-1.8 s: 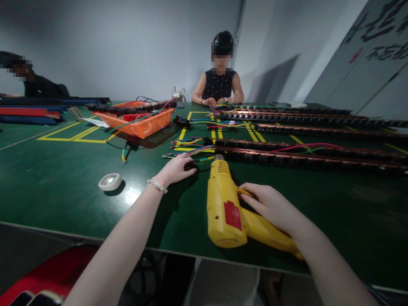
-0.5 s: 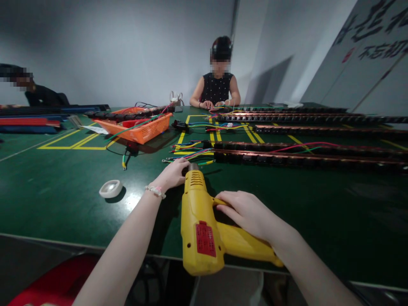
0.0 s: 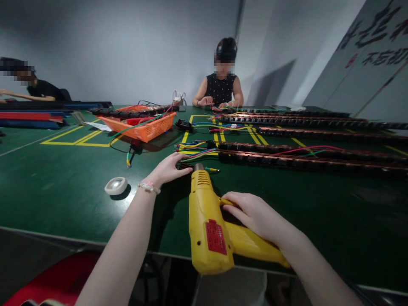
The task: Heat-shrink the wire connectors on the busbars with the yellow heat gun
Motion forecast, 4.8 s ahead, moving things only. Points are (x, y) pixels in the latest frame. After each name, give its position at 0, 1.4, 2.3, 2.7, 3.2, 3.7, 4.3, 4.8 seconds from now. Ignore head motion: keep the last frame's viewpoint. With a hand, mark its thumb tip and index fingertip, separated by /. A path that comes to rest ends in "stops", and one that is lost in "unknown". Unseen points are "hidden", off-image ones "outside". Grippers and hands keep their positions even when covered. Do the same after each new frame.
yellow heat gun: (210, 224) (223, 218) (215, 217) (231, 210) (231, 210) (198, 223) (210, 218) (227, 213)
right hand: (225, 205)/(221, 207) (236, 202)/(232, 203) (233, 201)/(228, 202) (248, 198)/(243, 197) (247, 197)/(243, 199) (219, 203)/(216, 206) (230, 201)/(227, 203) (243, 199)/(240, 201)

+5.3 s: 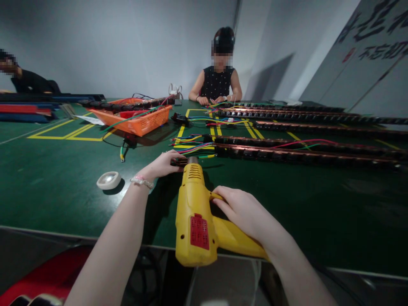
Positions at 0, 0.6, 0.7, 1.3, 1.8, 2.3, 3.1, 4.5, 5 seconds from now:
yellow heat gun: (196, 219) (201, 215) (208, 210) (223, 202) (222, 203) (220, 203) (221, 204) (220, 203) (200, 220)
black connector with short green wire: (178, 162) (177, 162) (176, 162) (149, 154) stops
black connector with short green wire: (129, 142) (129, 142) (129, 142) (129, 142) (129, 142) (129, 148) (197, 167) (175, 161) (187, 161)
left hand: (185, 169)/(188, 159) (184, 170)/(185, 160) (183, 170)/(183, 161) (154, 159)/(151, 151) (131, 156)/(129, 154) (120, 133)/(123, 131) (198, 161)/(192, 133) (184, 167)/(185, 157) (191, 166)/(197, 158)
right hand: (216, 197)/(214, 201) (221, 197)/(218, 199) (227, 195)/(224, 197) (238, 192)/(236, 194) (238, 192)/(236, 195) (238, 192)/(236, 196) (239, 192)/(236, 196) (239, 192)/(236, 195) (221, 201)/(221, 207)

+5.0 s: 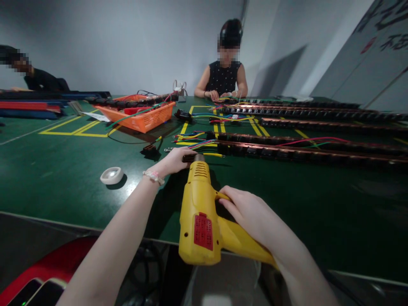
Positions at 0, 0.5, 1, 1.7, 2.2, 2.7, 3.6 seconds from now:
yellow heat gun: (200, 217) (202, 217) (208, 212) (213, 209) (210, 204) stops
smartphone in light case: (48, 293) (48, 293) (48, 293) outside outside outside outside
left hand: (193, 163)/(199, 155) (191, 166)/(197, 154) (140, 192)/(150, 178) outside outside outside outside

